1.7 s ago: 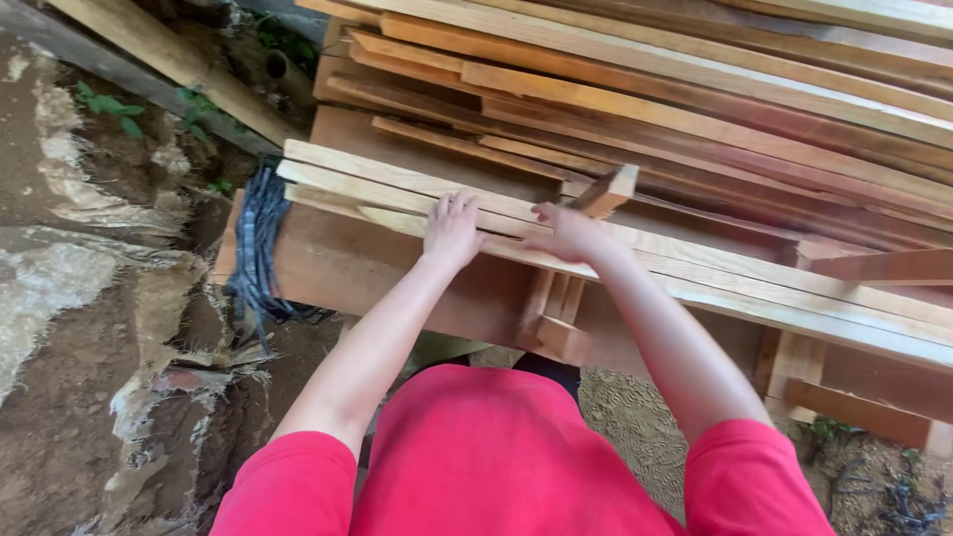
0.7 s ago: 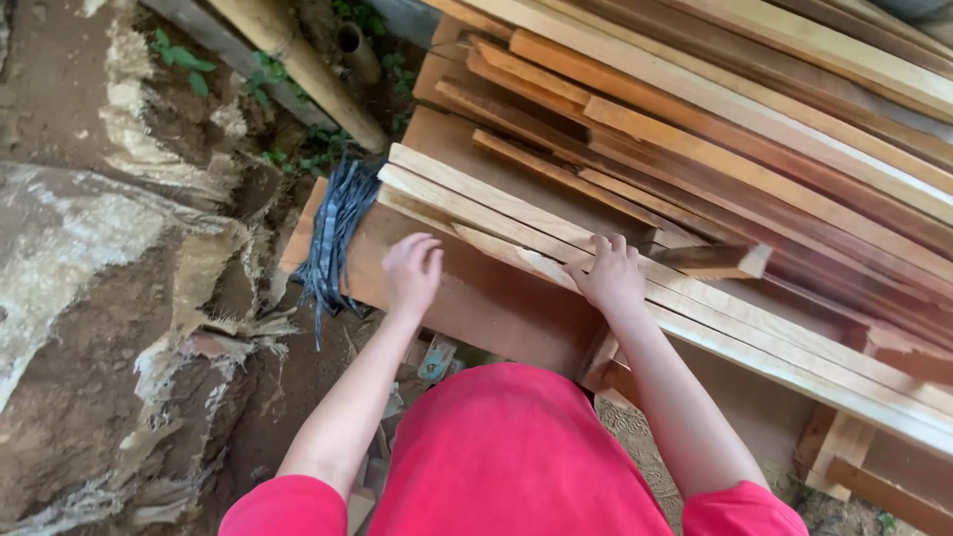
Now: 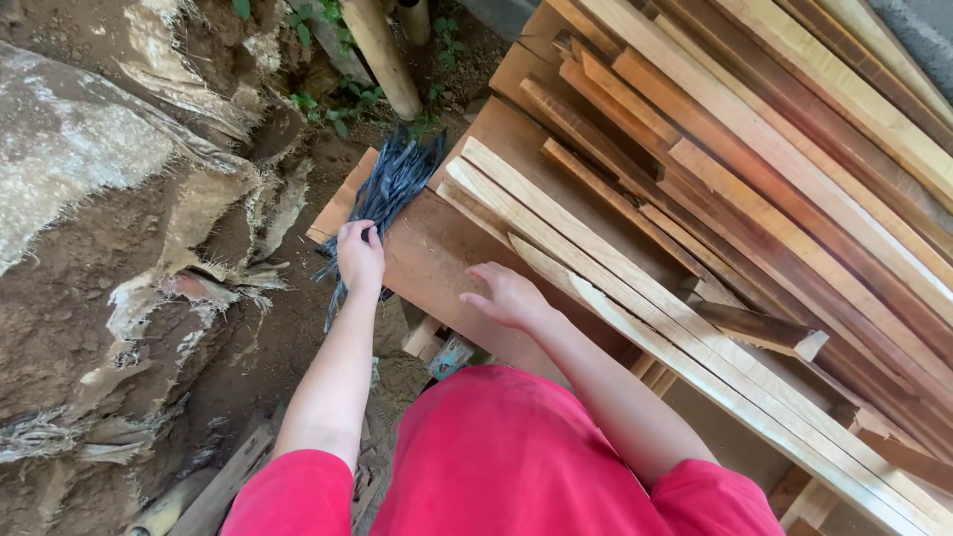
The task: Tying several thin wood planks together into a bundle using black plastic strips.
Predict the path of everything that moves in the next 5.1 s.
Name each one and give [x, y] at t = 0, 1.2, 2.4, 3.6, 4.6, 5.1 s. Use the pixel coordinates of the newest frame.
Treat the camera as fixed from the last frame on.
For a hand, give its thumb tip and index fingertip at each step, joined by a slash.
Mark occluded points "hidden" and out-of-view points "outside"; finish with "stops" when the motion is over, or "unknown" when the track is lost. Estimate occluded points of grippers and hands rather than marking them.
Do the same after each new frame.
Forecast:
black plastic strip: hidden [591, 289] [629, 331] [635, 347] [609, 337] [641, 282]
bundle of pale thin wood planks: [692, 360] [692, 360] [692, 360] [692, 360] [692, 360] [702, 408]
left hand: [376, 230]/[370, 224] [385, 250]/[374, 239] [577, 318]/[611, 311] [599, 353]/[598, 356] [590, 327]/[606, 317] [595, 324]/[615, 315]
right hand: [463, 300]/[470, 274] [598, 255]/[593, 250] [649, 264]/[652, 281] [675, 341]/[677, 316] [635, 292]/[642, 306] [633, 296]/[626, 277]

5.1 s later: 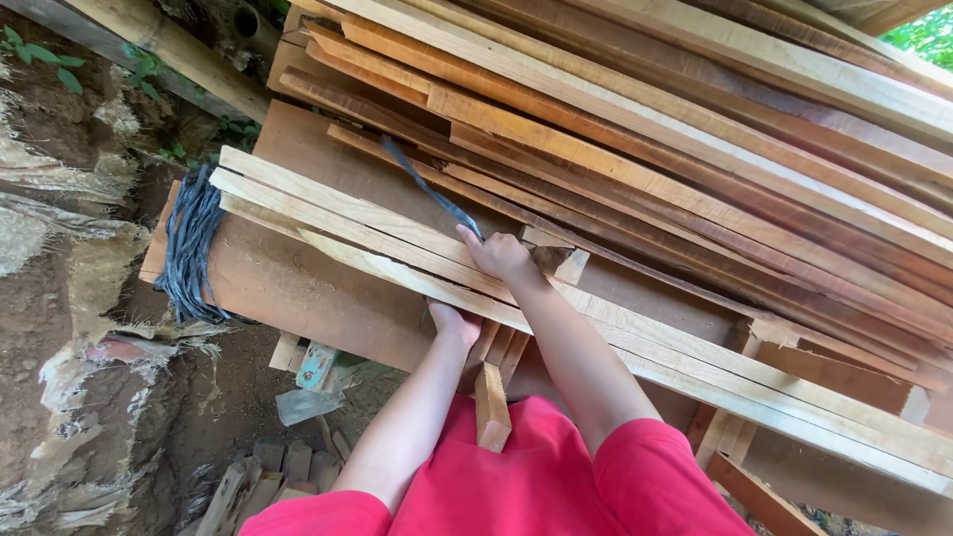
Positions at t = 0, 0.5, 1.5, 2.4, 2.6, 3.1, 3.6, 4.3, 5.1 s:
black plastic strip: [471, 226] [474, 228] [465, 239] [472, 231] [463, 229] [461, 220] [450, 206] [478, 218] [462, 217]
right hand: [461, 242]/[463, 225] [462, 233]/[497, 249] [472, 248]/[443, 233] [449, 248]/[488, 235] [465, 251]/[437, 232] [448, 227]/[489, 238] [455, 219]/[454, 226] [487, 237]/[496, 240] [466, 226]/[480, 227]

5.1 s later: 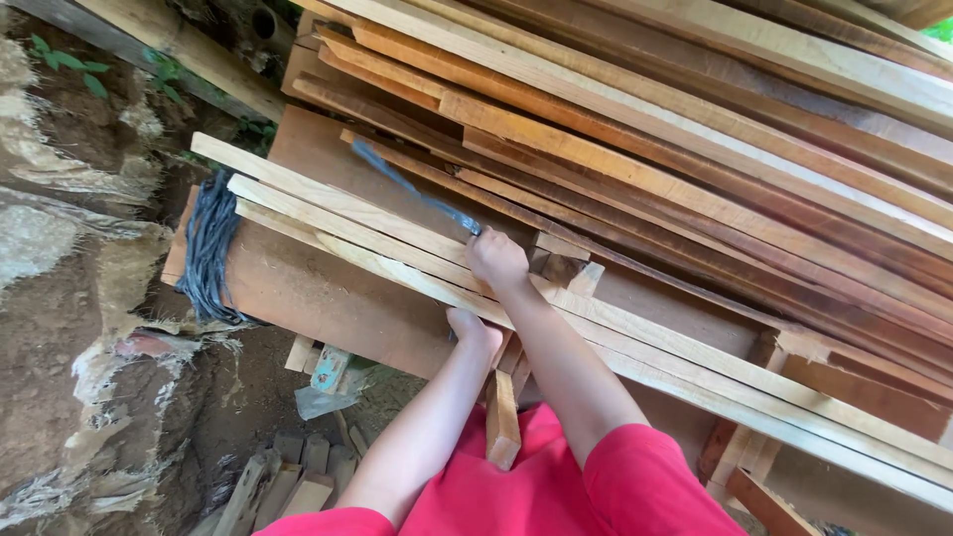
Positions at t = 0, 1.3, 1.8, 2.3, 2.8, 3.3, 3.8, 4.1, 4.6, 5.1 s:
black plastic strip: [468, 223] [503, 278] [485, 264] [473, 265] [487, 253] [483, 293] [488, 279] [488, 276] stops
left hand: [453, 290]/[474, 267] [469, 346]/[470, 344] [485, 305]/[491, 285] [478, 277]/[485, 276] [484, 322]/[489, 320] [501, 251]/[501, 245] [486, 262]/[486, 254] [473, 280]/[468, 288] [495, 265]/[493, 261] [487, 261]/[483, 258]
right hand: [472, 232]/[486, 232] [496, 263]/[496, 262] [476, 254]/[471, 252] [494, 273]/[485, 251] [490, 259]/[491, 253] [488, 279]/[482, 269] [496, 252]/[500, 260] [499, 246]/[499, 255] [501, 239]/[502, 249] [496, 267]/[492, 256]

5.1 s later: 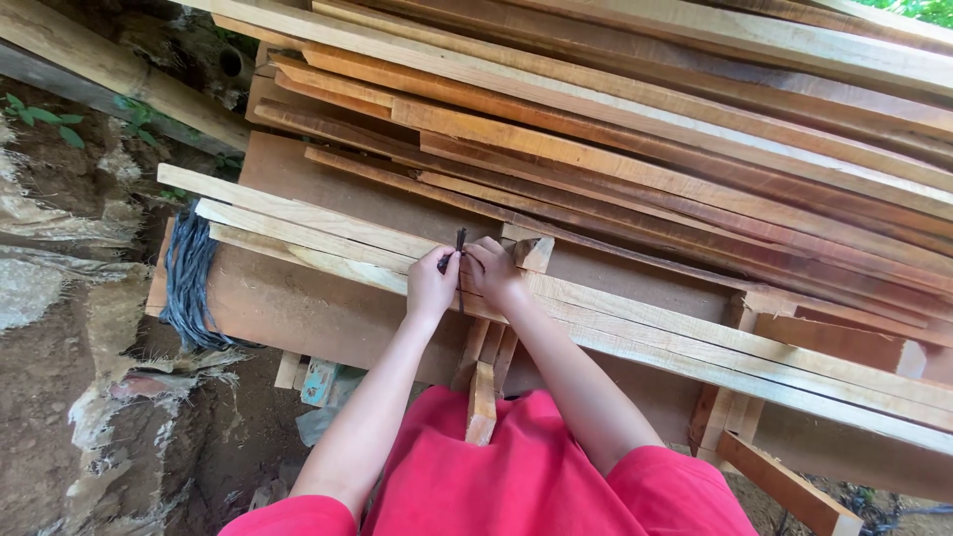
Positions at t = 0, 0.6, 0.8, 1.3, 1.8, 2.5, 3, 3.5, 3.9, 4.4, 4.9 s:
left hand: [457, 251]/[454, 250] [465, 254]/[462, 254] [464, 257]/[459, 253] [456, 255]/[457, 255] [459, 265]/[460, 276] [449, 237]/[440, 262] [449, 271]/[453, 296] [459, 274]/[461, 299] [461, 276]/[459, 300] [461, 279]/[461, 302] [459, 246]/[465, 264]
right hand: [468, 256]/[463, 246] [474, 258]/[464, 245] [476, 254]/[471, 249] [466, 264]/[463, 253] [470, 226]/[470, 234] [463, 217]/[457, 234] [466, 207]/[469, 223] [470, 206]/[470, 224] [464, 237]/[470, 249] [464, 220]/[468, 228] [474, 233]/[475, 234]

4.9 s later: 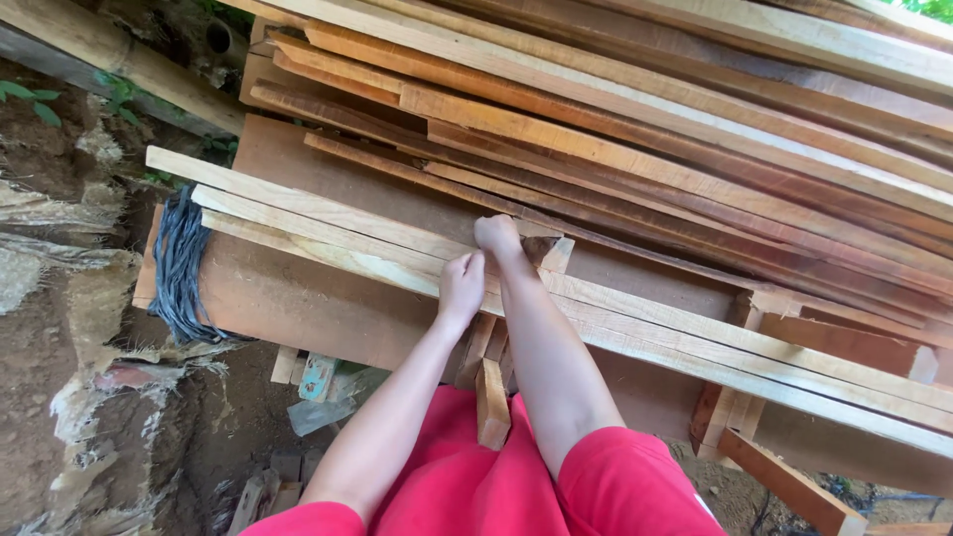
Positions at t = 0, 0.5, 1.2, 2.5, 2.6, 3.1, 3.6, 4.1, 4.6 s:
left hand: [480, 247]/[485, 265] [457, 279]/[468, 299] [480, 243]/[478, 237] [492, 248]/[489, 261] [494, 254]/[493, 259] [481, 262]/[483, 244] [489, 240]/[487, 241] [485, 241]/[481, 246] [480, 238]/[477, 242]

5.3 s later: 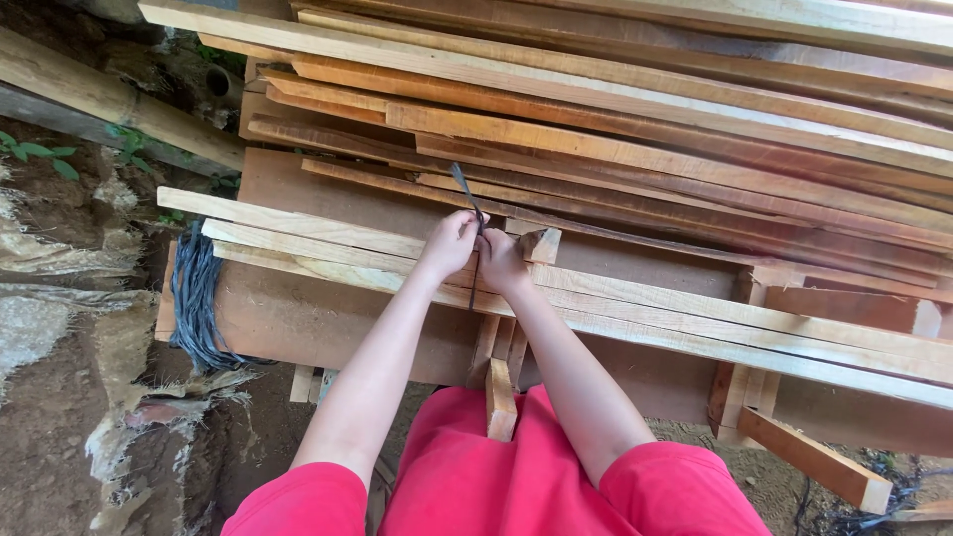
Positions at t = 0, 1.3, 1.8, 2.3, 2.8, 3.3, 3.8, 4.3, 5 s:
black plastic strip: [479, 235] [475, 246] [476, 249] [477, 249] [479, 251] [471, 252] [480, 261] stops
left hand: [479, 221]/[476, 223] [470, 242]/[468, 244] [471, 244]/[469, 247] [472, 245]/[470, 248] [473, 248]/[470, 250] [476, 230]/[470, 239] [479, 235]/[471, 240] [477, 234]/[470, 242] [490, 297]/[469, 253]
right hand: [478, 237]/[475, 235] [479, 247]/[480, 238] [483, 246]/[484, 243] [473, 252]/[483, 247] [474, 257]/[484, 250] [479, 267]/[484, 258] [479, 269]/[495, 273] [480, 267]/[492, 278] [521, 316]/[543, 281]

